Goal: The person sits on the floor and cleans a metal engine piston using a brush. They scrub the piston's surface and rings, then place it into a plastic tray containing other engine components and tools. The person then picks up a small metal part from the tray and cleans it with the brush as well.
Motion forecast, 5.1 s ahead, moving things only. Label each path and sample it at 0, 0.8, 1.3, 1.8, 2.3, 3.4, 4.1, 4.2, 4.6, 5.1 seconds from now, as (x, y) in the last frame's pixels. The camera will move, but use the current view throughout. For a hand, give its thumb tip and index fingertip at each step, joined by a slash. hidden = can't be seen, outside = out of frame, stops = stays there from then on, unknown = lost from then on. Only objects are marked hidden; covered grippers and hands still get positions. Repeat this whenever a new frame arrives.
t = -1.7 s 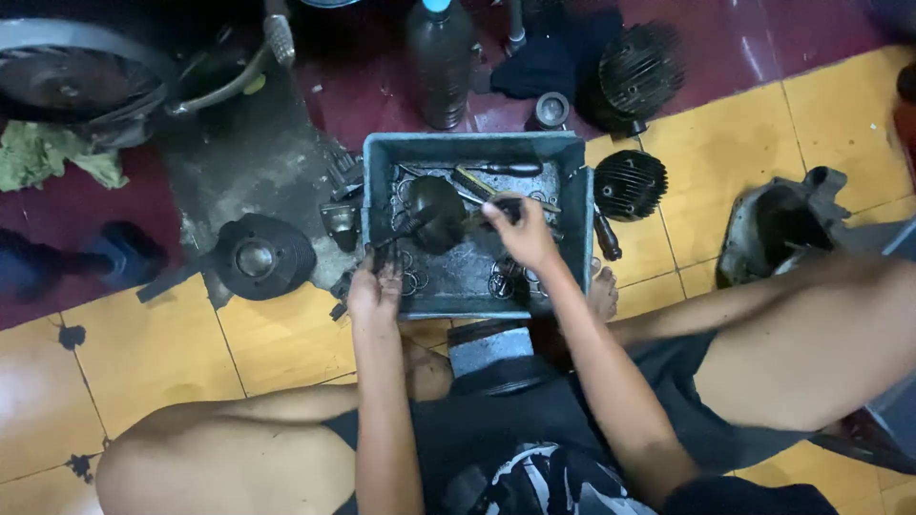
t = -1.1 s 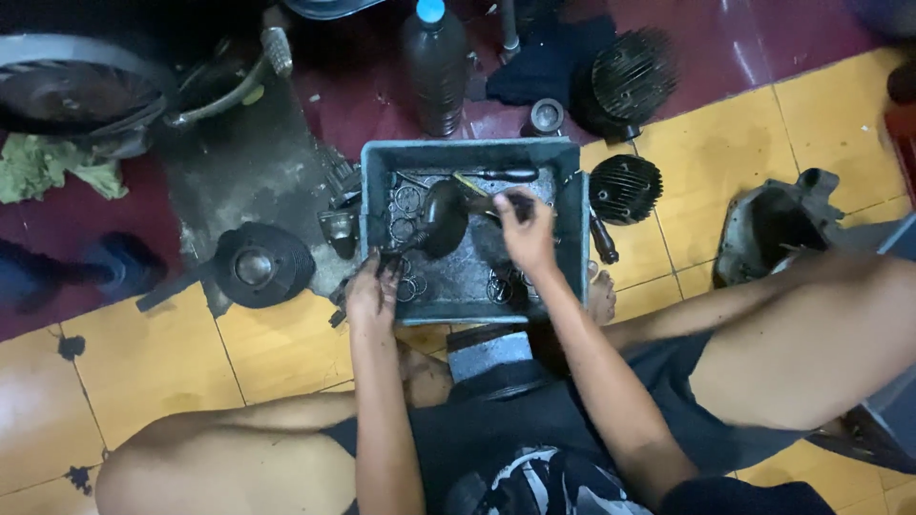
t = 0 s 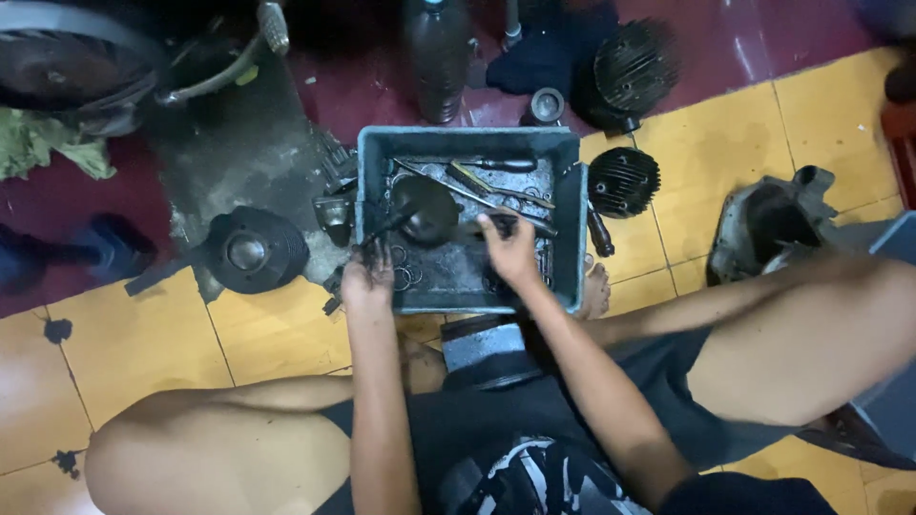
dark crankshaft with connecting rod: (422, 210) (422, 212) (425, 213) (428, 214) (432, 219) (414, 208) (361, 227) (358, 225) (320, 238) (295, 204)
black-handled paintbrush: (482, 227) (463, 241) (496, 203) (483, 209) (481, 196) (496, 209) (510, 202) stops
left hand: (357, 246)/(363, 240) (355, 246)/(362, 244) (355, 249)/(363, 247) (361, 247)/(367, 244) (360, 250)/(358, 258) (382, 239)/(395, 230) (300, 239)/(310, 234) (305, 239)/(315, 235) (276, 203)/(286, 206) (185, 138)/(212, 147)
right hand: (478, 216)/(480, 217) (453, 233)/(457, 227) (510, 186)/(512, 186) (478, 202)/(489, 201) (486, 175)/(495, 179) (493, 197)/(503, 193) (528, 188)/(537, 172) (525, 199)/(542, 176) (378, 256)/(388, 200) (335, 172)/(347, 161)

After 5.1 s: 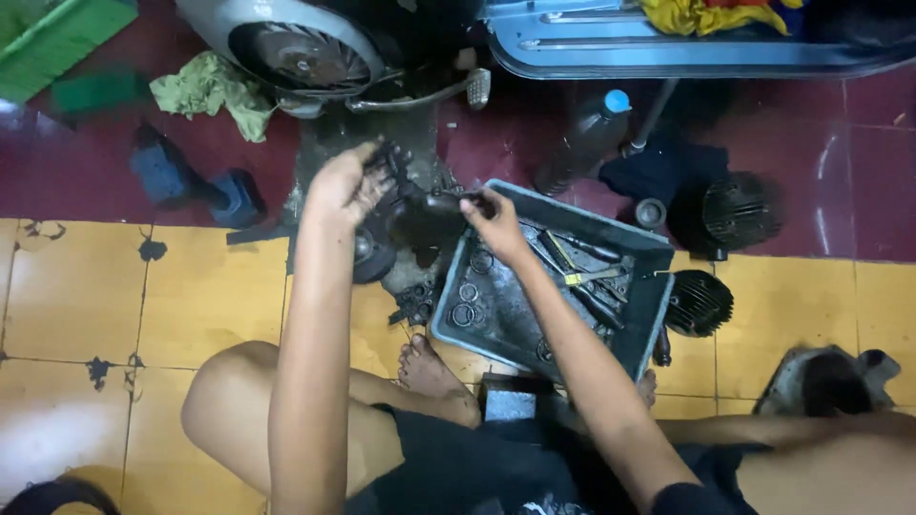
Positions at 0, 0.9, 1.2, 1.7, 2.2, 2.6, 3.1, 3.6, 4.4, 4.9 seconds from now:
dark crankshaft with connecting rod: (422, 217) (400, 195) (396, 193) (382, 206) (385, 204) (396, 201) (393, 193) stops
left hand: (378, 139)/(387, 151) (305, 175)/(310, 176) (332, 194)/(330, 201) (331, 193)/(344, 202) (330, 237)/(333, 239) (343, 230)/(330, 226) (347, 234)/(346, 230) (347, 237)/(328, 227) (441, 263)/(409, 241) (422, 252)/(404, 234)
right hand: (461, 202)/(469, 197) (400, 148)/(411, 154) (375, 150)/(391, 149) (386, 227)/(372, 174) (363, 220)/(353, 200) (363, 214)/(343, 209) (378, 220)/(352, 217) (449, 199)/(451, 177) (454, 212)/(438, 195) (577, 276)/(604, 252)

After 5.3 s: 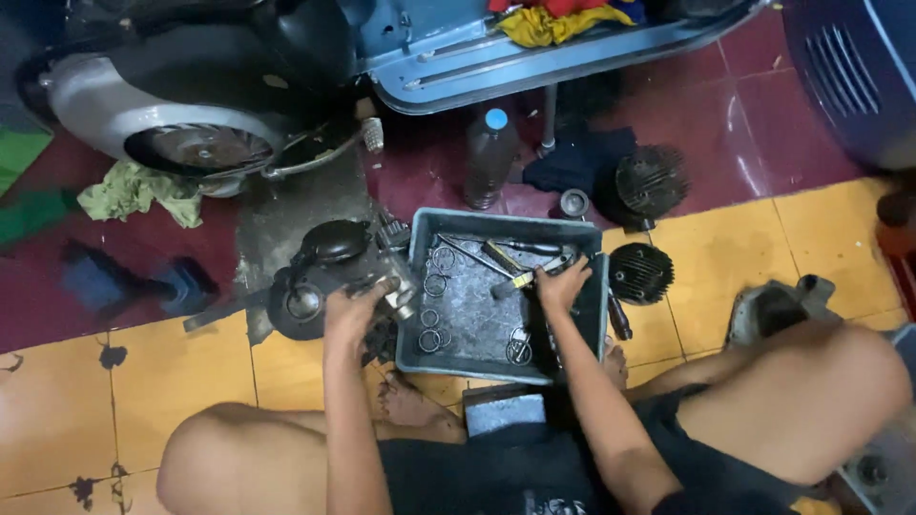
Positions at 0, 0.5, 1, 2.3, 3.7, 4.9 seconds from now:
black-handled paintbrush: (534, 276) (518, 257) (542, 225) (516, 244) (526, 273) (543, 258)
silver metal intake manifold with reed block: (392, 290) (446, 252) (447, 251) (452, 276) (438, 254) (437, 249)
left hand: (391, 286)/(370, 287) (426, 240)/(432, 244) (432, 240)/(440, 241) (432, 269)/(440, 269) (417, 252)/(428, 244) (424, 255)/(426, 254)
right hand: (538, 270)/(581, 259) (517, 256)/(531, 248) (557, 225)/(555, 216) (531, 236)/(529, 231) (526, 282)/(516, 280) (545, 266)/(541, 268)

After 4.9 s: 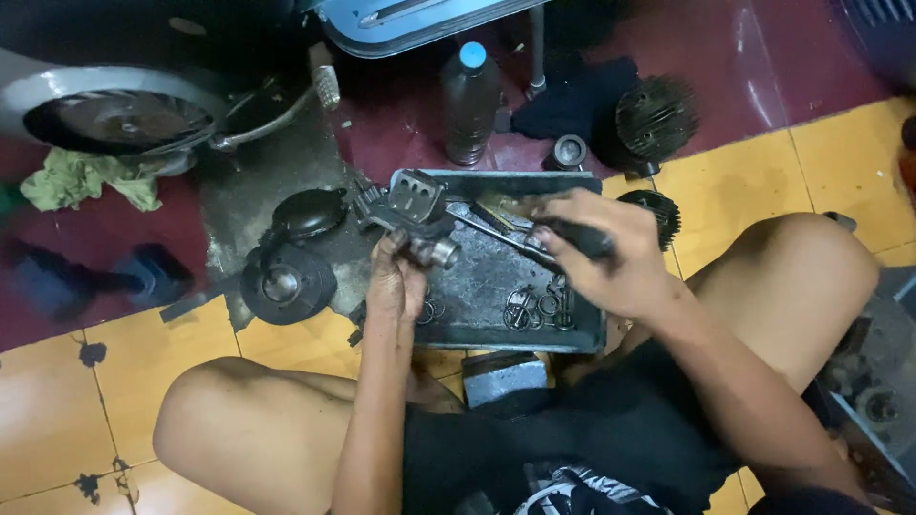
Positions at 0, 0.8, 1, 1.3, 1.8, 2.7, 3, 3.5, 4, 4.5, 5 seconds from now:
black-handled paintbrush: (541, 219) (535, 196) (537, 183) (508, 251) (506, 260) (500, 268) (486, 255) (510, 248) (480, 263) (480, 271) (565, 188)
left hand: (403, 223)/(406, 222) (397, 220)/(410, 215) (376, 218)/(399, 211) (371, 226)/(397, 218) (375, 221)/(398, 223) (399, 221)/(409, 228) (400, 225)/(411, 229) (406, 223)/(416, 221) (388, 225)/(400, 224) (389, 221)/(399, 216) (468, 237)/(352, 203)
right hand: (543, 231)/(539, 234) (555, 169)/(553, 171) (556, 172)/(551, 173) (518, 244)/(512, 250) (522, 264)/(513, 253) (496, 288)/(481, 263) (502, 279)/(482, 267) (508, 272)/(503, 253) (480, 280)/(475, 264) (482, 289)/(467, 273) (591, 194)/(595, 190)

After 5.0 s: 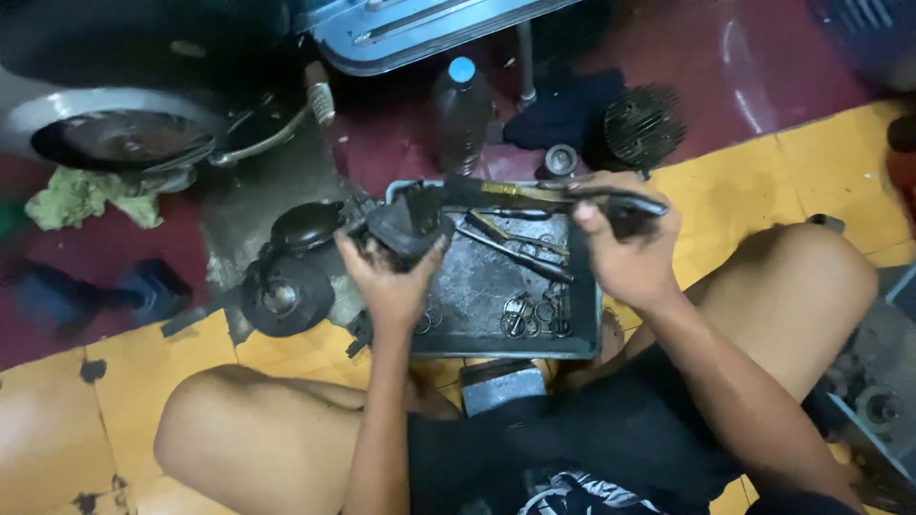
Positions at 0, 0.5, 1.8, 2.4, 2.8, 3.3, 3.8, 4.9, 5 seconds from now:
black-handled paintbrush: (551, 195) (551, 226) (586, 162) (588, 174) (570, 204) (570, 201) (556, 200) (530, 220) (523, 231)
silver metal intake manifold with reed block: (406, 226) (452, 260) (494, 261) (456, 245) (471, 260) (474, 264) (445, 250) (443, 252) (433, 248)
left hand: (460, 245)/(347, 214) (480, 278)/(437, 227) (508, 287)/(477, 253) (455, 253)/(439, 236) (469, 267)/(457, 242) (465, 265)/(463, 244) (408, 235)/(434, 226) (401, 231)/(433, 224) (393, 225)/(425, 217)
right hand: (576, 200)/(580, 196) (562, 228)/(558, 220) (587, 151)/(586, 150) (605, 156)/(604, 152) (580, 185)/(582, 182) (581, 181)/(586, 172) (562, 204)/(561, 202) (538, 223)/(534, 215) (525, 267)/(517, 240)

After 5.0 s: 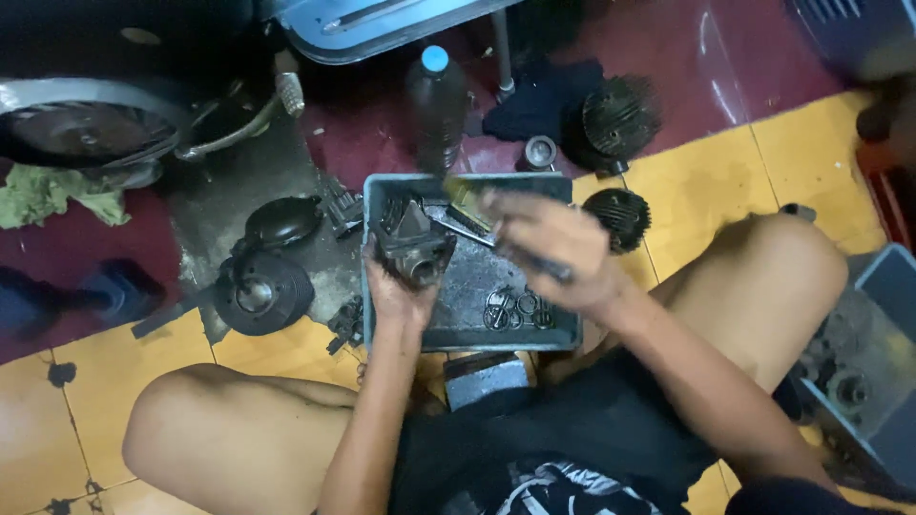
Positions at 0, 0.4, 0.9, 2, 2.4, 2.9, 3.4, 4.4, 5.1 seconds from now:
black-handled paintbrush: (498, 225) (460, 263) (526, 182) (475, 285) (482, 242) (487, 236) (519, 213) (508, 224) (529, 202)
silver metal intake manifold with reed block: (411, 243) (395, 247) (386, 224) (415, 234) (421, 236) (424, 237) (417, 221) (417, 211) (407, 208)
left hand: (369, 220)/(402, 211) (348, 228)/(383, 221) (335, 222)/(374, 214) (374, 229)/(400, 225) (388, 234)/(412, 235) (381, 229)/(416, 240) (376, 233)/(409, 235) (387, 230)/(419, 215) (391, 231)/(404, 212)
right hand: (500, 261)/(492, 234) (472, 275)/(468, 270) (560, 163)/(554, 156) (478, 302)/(464, 287) (483, 258)/(475, 243) (493, 257)/(488, 245) (537, 208)/(535, 210) (526, 235)/(523, 236) (558, 187)/(555, 189)

